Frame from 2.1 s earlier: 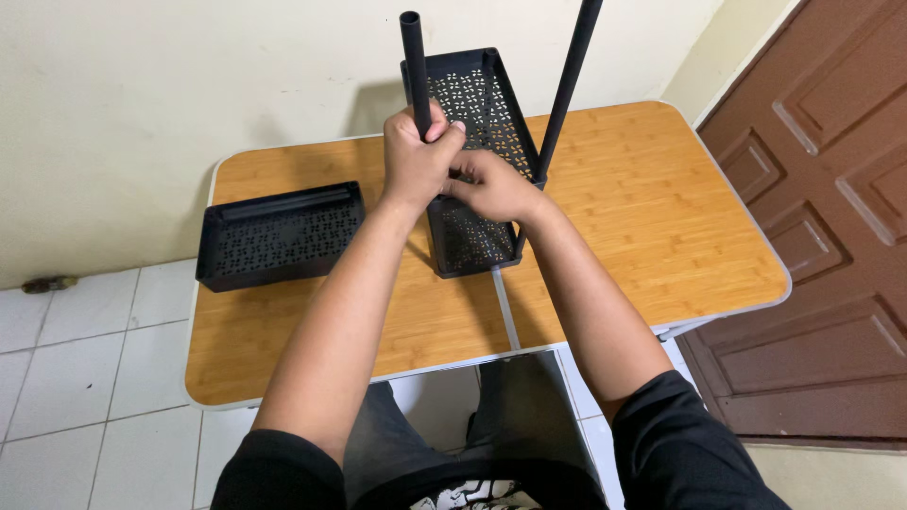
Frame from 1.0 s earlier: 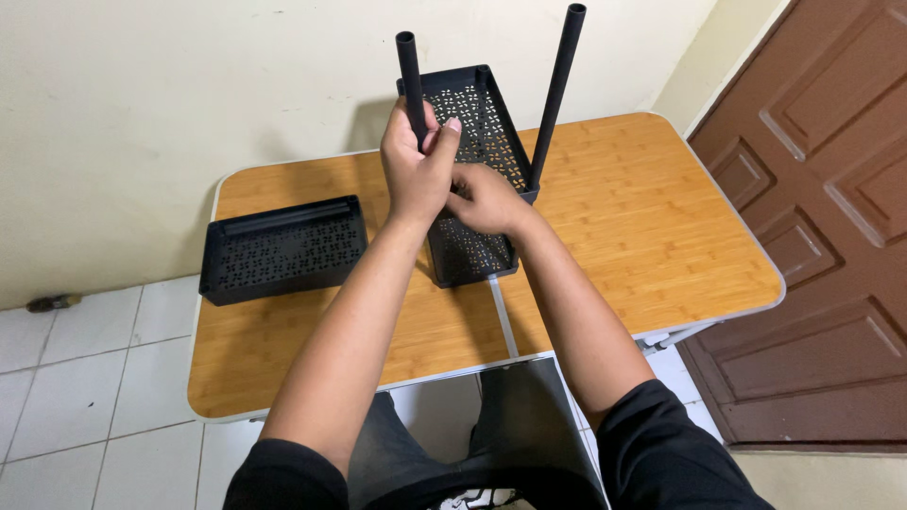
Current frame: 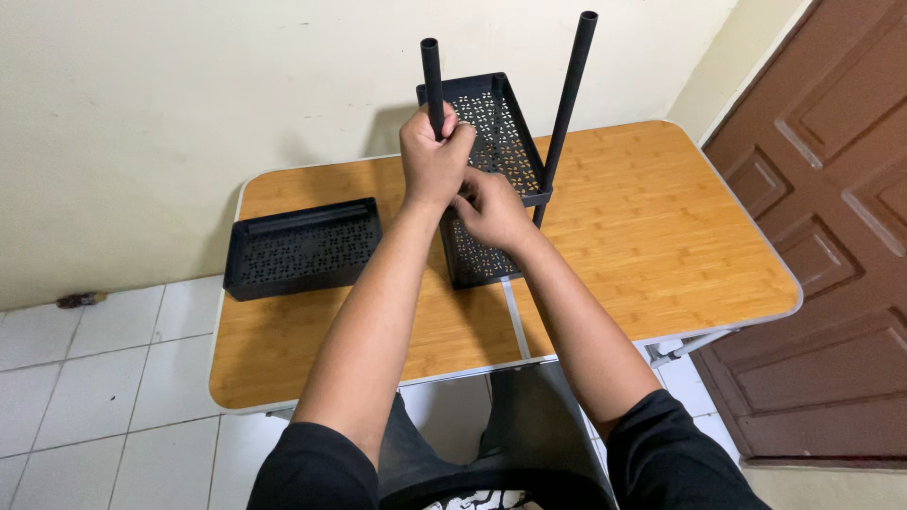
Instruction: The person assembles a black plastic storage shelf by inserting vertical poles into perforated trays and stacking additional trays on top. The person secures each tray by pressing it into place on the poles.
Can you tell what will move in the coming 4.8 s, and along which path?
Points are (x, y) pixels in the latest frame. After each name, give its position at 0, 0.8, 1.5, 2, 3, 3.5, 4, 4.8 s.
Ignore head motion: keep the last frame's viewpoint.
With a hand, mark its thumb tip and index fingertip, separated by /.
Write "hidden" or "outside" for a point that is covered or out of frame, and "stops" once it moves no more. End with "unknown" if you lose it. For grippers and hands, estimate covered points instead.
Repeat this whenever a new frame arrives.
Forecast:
left hand: (463, 126)/(447, 138) (474, 126)/(448, 134) (477, 145)/(456, 129) (477, 125)/(450, 145) (466, 141)/(445, 148) stops
right hand: (454, 199)/(449, 185) (446, 200)/(446, 190) (465, 202)/(464, 199) (452, 200)/(447, 194) (441, 205)/(447, 200) (444, 198)/(437, 196) stops

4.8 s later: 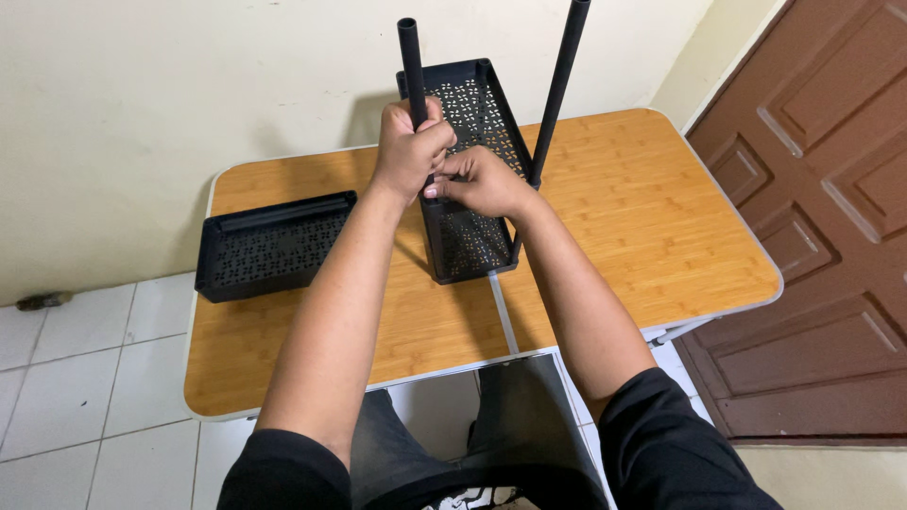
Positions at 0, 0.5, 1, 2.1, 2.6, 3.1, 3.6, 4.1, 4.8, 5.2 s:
left hand: (448, 130)/(426, 138) (446, 130)/(426, 135) (452, 127)/(433, 103) (449, 110)/(423, 138) (437, 101)/(435, 112) (443, 118)/(433, 121) (443, 115)/(428, 132) (438, 96)/(428, 140) (416, 85)/(418, 132) (446, 88)/(433, 124)
right hand: (429, 192)/(420, 187) (428, 193)/(422, 184) (441, 189)/(443, 190) (430, 199)/(422, 191) (441, 192)/(437, 191) (448, 196)/(446, 197) (437, 195)/(432, 188) (430, 198)/(432, 181) (423, 194)/(431, 178) (434, 189)/(431, 179)

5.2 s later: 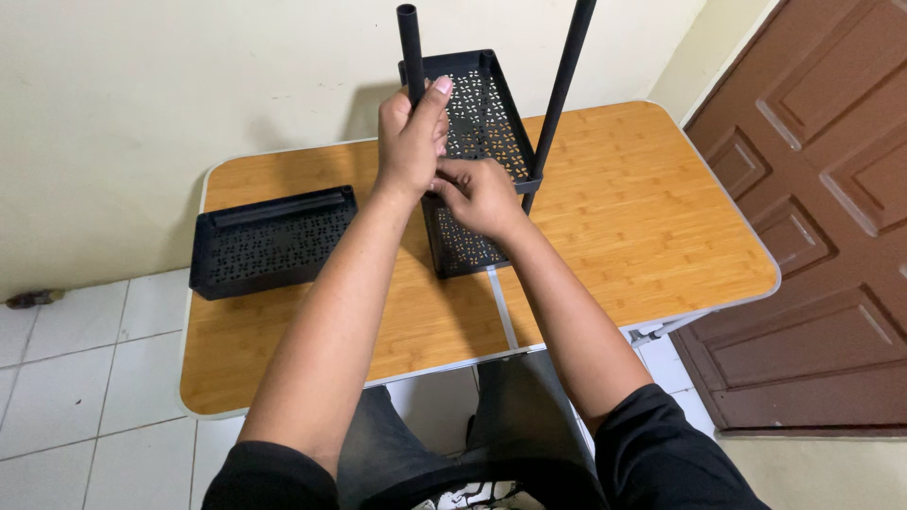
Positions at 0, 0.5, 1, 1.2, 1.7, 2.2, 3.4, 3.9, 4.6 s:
left hand: (447, 80)/(433, 117) (468, 125)/(439, 112) (455, 120)/(436, 137) (452, 115)/(428, 138) (451, 106)/(426, 130) (463, 122)/(438, 101) (460, 104)/(430, 133) (445, 87)/(445, 105) (454, 110)/(435, 123)
right hand: (434, 184)/(431, 173) (442, 195)/(454, 194) (443, 198)/(448, 199) (437, 199)/(436, 188) (428, 189)/(433, 160) (444, 188)/(440, 161) (432, 189)/(437, 163) (442, 186)/(439, 172) (439, 189)/(436, 172)

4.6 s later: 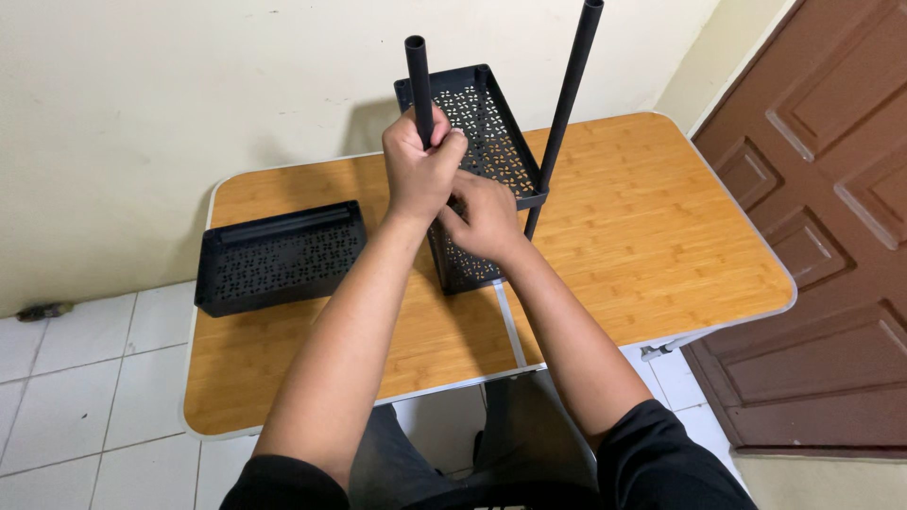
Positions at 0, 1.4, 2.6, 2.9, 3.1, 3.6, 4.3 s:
black two-tier perforated shelf: (482, 162) (483, 162) (484, 166) (482, 166) (483, 165) (485, 168) (480, 185)
black plastic pole: (424, 116) (422, 115) (429, 123) (427, 121) (427, 117) (432, 118) (552, 129)
left hand: (456, 132)/(437, 145) (448, 138)/(431, 144) (462, 139)/(441, 153) (461, 142)/(435, 155) (460, 138)/(436, 150) (470, 143)/(446, 144) (386, 197)/(386, 173)
right hand: (441, 209)/(437, 192) (431, 208)/(438, 189) (445, 213)/(447, 196) (439, 214)/(441, 191) (431, 212)/(446, 194) (437, 210)/(450, 190) (515, 219)/(523, 214)

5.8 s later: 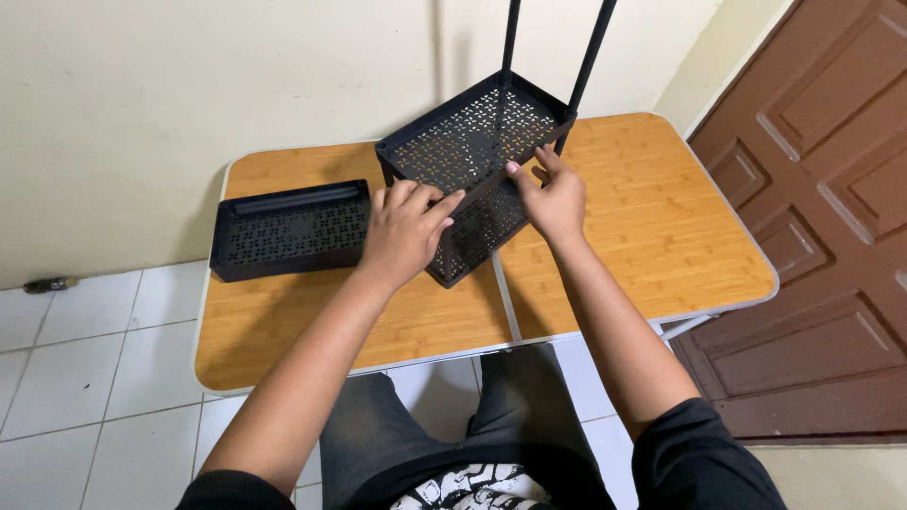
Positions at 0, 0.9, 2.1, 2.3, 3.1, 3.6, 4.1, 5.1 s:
black plastic pole: (592, 51) (521, 36) (499, 28) (499, 29) (493, 49) stops
left hand: (450, 223)/(462, 198) (435, 213)/(434, 185) (451, 200)/(433, 151) (427, 199)/(399, 156) (288, 234)/(251, 202) (249, 241)/(222, 225) (261, 242)/(244, 236) (274, 246)/(250, 220)
right hand: (510, 167)/(540, 148) (515, 147)/(525, 135) (508, 146)/(518, 135) (503, 148)/(518, 132) (395, 197)/(404, 165) (326, 231)/(330, 203) (330, 237)/(331, 212) (336, 235)/(335, 202)

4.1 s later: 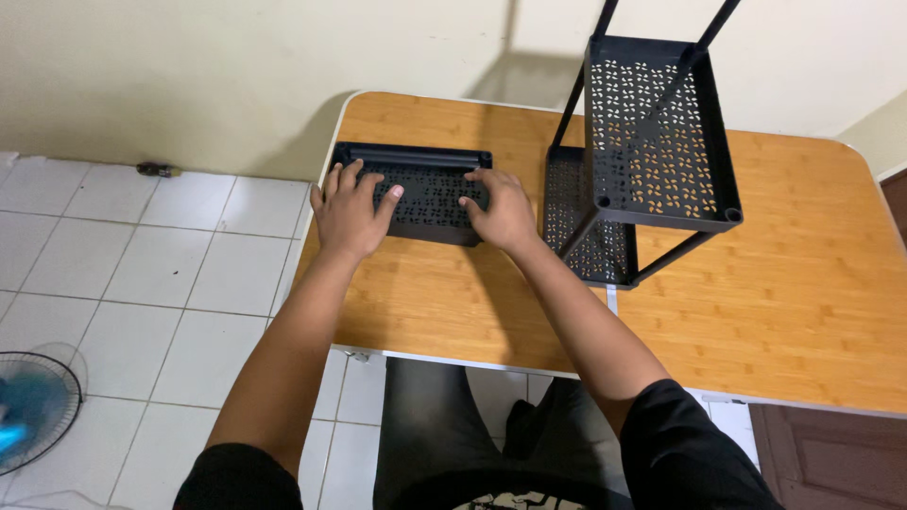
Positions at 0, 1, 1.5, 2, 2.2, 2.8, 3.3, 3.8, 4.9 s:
black two-tier perforated shelf: (638, 163) (638, 163) (638, 163) (638, 163) (638, 163) (638, 163) (638, 163) (638, 163) (653, 140)
black plastic pole: (414, 160) (414, 160) (414, 188) (412, 160) (417, 158) (476, 119) (580, 77) (597, 82) (629, 77)
left hand: (397, 191)/(378, 180) (400, 197)/(383, 164) (393, 194)/(388, 182) (388, 164)/(380, 149) (392, 163)/(386, 147) (452, 115)/(402, 68) (621, 117)/(626, 67) (638, 120)/(644, 71) (641, 122)/(666, 96)
right hand: (464, 203)/(471, 176) (464, 199)/(471, 165) (468, 200)/(466, 188) (482, 178)/(480, 167) (494, 178)/(493, 165) (564, 194)/(576, 175) (617, 189)/(620, 169) (613, 193)/(604, 179) (608, 191)/(596, 174)

